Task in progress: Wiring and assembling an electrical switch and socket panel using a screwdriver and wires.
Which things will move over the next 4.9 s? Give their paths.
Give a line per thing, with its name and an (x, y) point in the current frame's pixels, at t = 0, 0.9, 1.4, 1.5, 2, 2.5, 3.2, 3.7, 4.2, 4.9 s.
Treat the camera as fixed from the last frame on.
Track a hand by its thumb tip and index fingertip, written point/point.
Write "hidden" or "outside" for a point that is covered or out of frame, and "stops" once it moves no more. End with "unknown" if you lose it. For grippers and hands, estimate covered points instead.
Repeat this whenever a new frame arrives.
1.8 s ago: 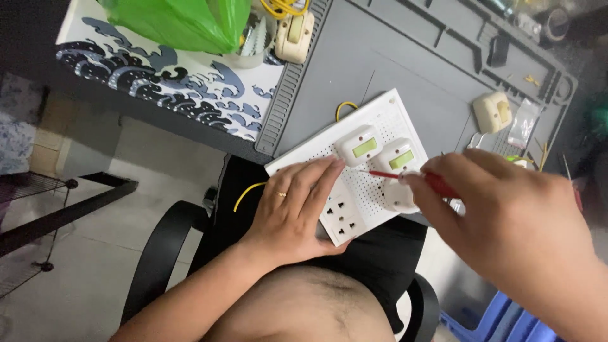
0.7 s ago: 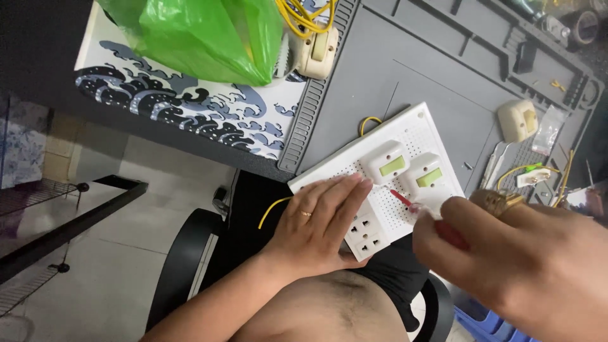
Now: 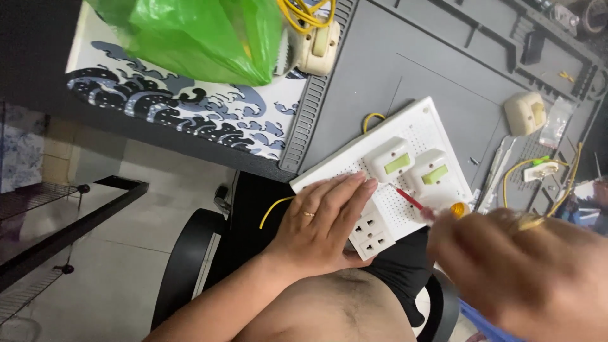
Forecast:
white switch and socket panel with yellow wires: (382, 179) (384, 182) (381, 183) (382, 181) (380, 181) (390, 176) (416, 199) (568, 292) (526, 206) (488, 179)
red screwdriver with clear collar: (427, 212) (431, 203) (438, 201) (432, 199) (427, 199) (436, 193) (450, 270) (524, 316) (491, 228) (499, 212)
left hand: (383, 257)/(371, 184) (389, 248)/(372, 185) (390, 250)/(373, 182) (390, 251)/(374, 183) (388, 247)/(374, 183) (393, 246)/(379, 179) (400, 257)/(411, 256) outside/(423, 208) (496, 239)/(436, 234) (455, 192)/(405, 191)
right hand: (432, 236)/(445, 221) (464, 218)/(465, 217) (441, 216)/(479, 218) (456, 211)/(485, 228) (455, 214)/(479, 235) (477, 222)/(449, 195) (465, 279)/(422, 250) (537, 341)/(500, 288) (505, 269)/(511, 240) (509, 259)/(503, 213)

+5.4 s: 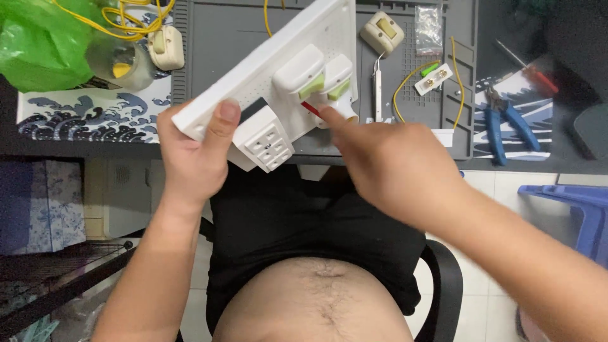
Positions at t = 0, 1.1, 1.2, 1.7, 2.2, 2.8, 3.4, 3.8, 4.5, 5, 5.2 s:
white switch and socket panel with yellow wires: (279, 89) (290, 93) (282, 91) (281, 90) (224, 68) (213, 75) (239, 92) (265, 87) (273, 104) (257, 83) (275, 91)
red screwdriver with clear collar: (317, 113) (337, 123) (334, 121) (342, 134) (333, 121) (326, 151) (331, 167) (328, 183) (348, 207) (404, 230) (403, 218)
left hand: (234, 104)/(205, 143) (245, 120)/(220, 154) (238, 121)/(203, 146) (225, 130)/(184, 122) (153, 98)/(95, 99) (109, 127)/(58, 131) (134, 104)/(103, 111) (131, 96)/(159, 77) (170, 142)/(153, 127) (126, 87)/(163, 73) (170, 95)/(198, 84)
right hand: (357, 147)/(321, 112) (343, 126)/(315, 114) (341, 124)/(314, 109) (346, 138)/(318, 119) (334, 136)/(314, 107) (336, 154)/(296, 156) (334, 180)/(312, 154) (343, 189)/(301, 196) (358, 210)/(334, 239) (414, 239)/(379, 232) (401, 231)/(410, 203)

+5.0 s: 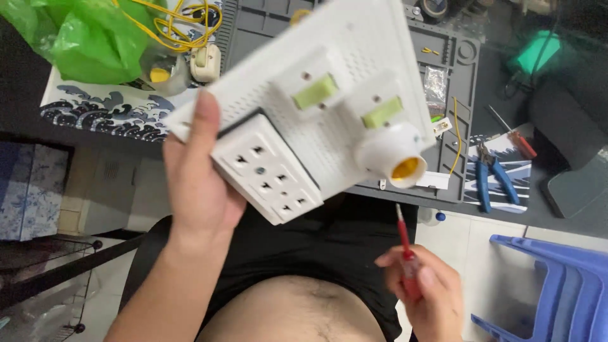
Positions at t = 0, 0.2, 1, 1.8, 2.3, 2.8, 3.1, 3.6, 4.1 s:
white switch and socket panel with yellow wires: (308, 114) (322, 123) (325, 135) (321, 137) (325, 139) (335, 132) (329, 130) (322, 122) (321, 121)
red screwdriver with clear collar: (409, 260) (410, 249) (379, 213) (379, 210) (376, 208) (385, 187) (389, 175) (383, 171) (381, 168)
left hand: (203, 101)/(226, 92) (237, 113)/(254, 106) (264, 124)/(274, 127) (270, 131)/(275, 130) (276, 136)/(280, 135) (297, 147)/(299, 160) (293, 148)/(263, 179) (294, 154)/(264, 184) (291, 150)/(257, 176)
right hand: (419, 270)/(383, 260) (408, 261)/(417, 236) (386, 224)/(389, 205) (386, 221)/(388, 203) (383, 219)/(385, 201) (390, 201)/(394, 181) (394, 186)/(386, 183) (397, 185)/(389, 169) (416, 177)/(384, 164)

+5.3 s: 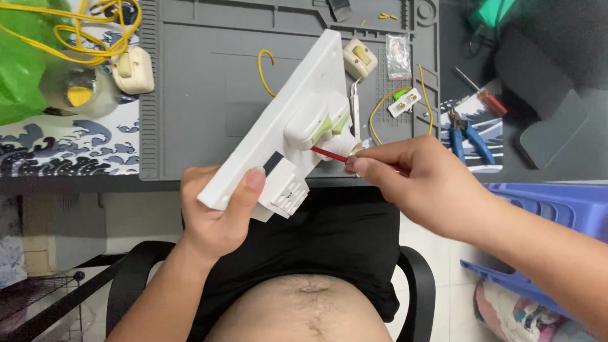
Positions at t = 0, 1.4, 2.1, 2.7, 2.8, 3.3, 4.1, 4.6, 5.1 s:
white switch and socket panel with yellow wires: (285, 133) (251, 129) (249, 129) (263, 130) (251, 124) (260, 130) (299, 164) (286, 142) (264, 146)
red screwdriver with clear collar: (352, 162) (354, 169) (348, 171) (350, 178) (350, 163) (351, 178) (362, 196) (370, 181) (362, 173)
left hand: (257, 172)/(225, 206) (185, 217)/(148, 207) (193, 188)/(206, 179) (209, 188)/(211, 215) (202, 180)/(215, 176) (210, 183)/(216, 189) (243, 148)/(253, 141) (249, 171)/(258, 201) (220, 186)/(213, 220)
right hand: (361, 165)/(350, 180) (367, 176)/(357, 182) (373, 188)/(365, 203) (369, 195)/(394, 212) (371, 189)/(381, 172) (371, 187)/(371, 197) (403, 216)/(373, 199) (385, 223)/(426, 213) (396, 202)/(378, 166)

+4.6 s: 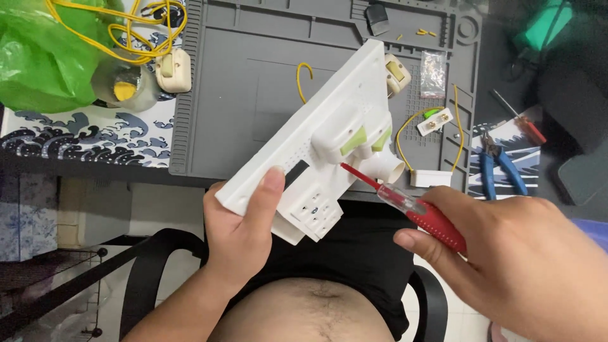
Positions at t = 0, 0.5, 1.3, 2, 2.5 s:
white switch and socket panel with yellow wires: (315, 150) (294, 151) (295, 175) (242, 140) (214, 138)
red screwdriver with clear collar: (395, 197) (390, 189) (386, 240) (404, 235) (574, 92)
left hand: (277, 176)/(282, 205) (248, 186)/(238, 218) (237, 219)/(227, 261) (176, 191)/(175, 178) (117, 196)/(143, 143)
right hand: (408, 241)/(452, 236) (423, 222)/(408, 184) (416, 249)/(399, 245) (429, 251)/(453, 252) (566, 95)/(576, 105)

